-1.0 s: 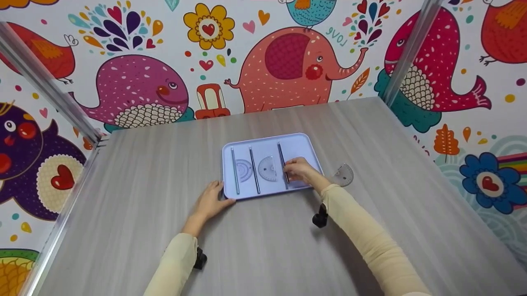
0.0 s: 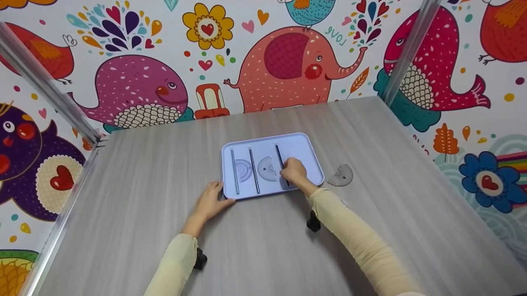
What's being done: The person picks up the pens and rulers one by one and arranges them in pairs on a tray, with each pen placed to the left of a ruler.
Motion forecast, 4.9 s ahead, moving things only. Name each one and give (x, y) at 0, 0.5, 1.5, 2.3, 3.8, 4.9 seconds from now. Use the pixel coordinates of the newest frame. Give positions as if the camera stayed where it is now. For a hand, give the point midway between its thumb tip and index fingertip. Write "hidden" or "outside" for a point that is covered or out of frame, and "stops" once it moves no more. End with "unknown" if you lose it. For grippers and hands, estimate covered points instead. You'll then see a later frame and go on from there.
gray translucent protractor: (342, 175) (342, 175) (342, 175) (342, 175) (343, 180) (349, 182)
right hand: (284, 175) (283, 175) (287, 169) (296, 186) (346, 186) (354, 185)

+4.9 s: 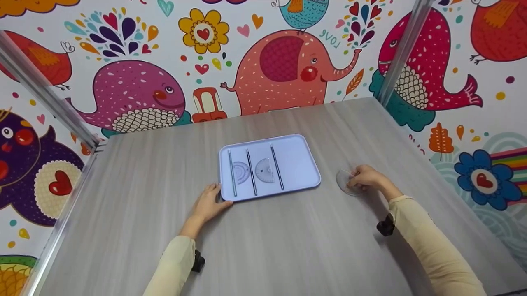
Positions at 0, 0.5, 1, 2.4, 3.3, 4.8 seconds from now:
gray translucent protractor: (346, 183) (345, 177) (339, 169) (302, 162) (295, 162) (292, 164)
right hand: (351, 185) (349, 179) (343, 171) (305, 164) (298, 165) (300, 165)

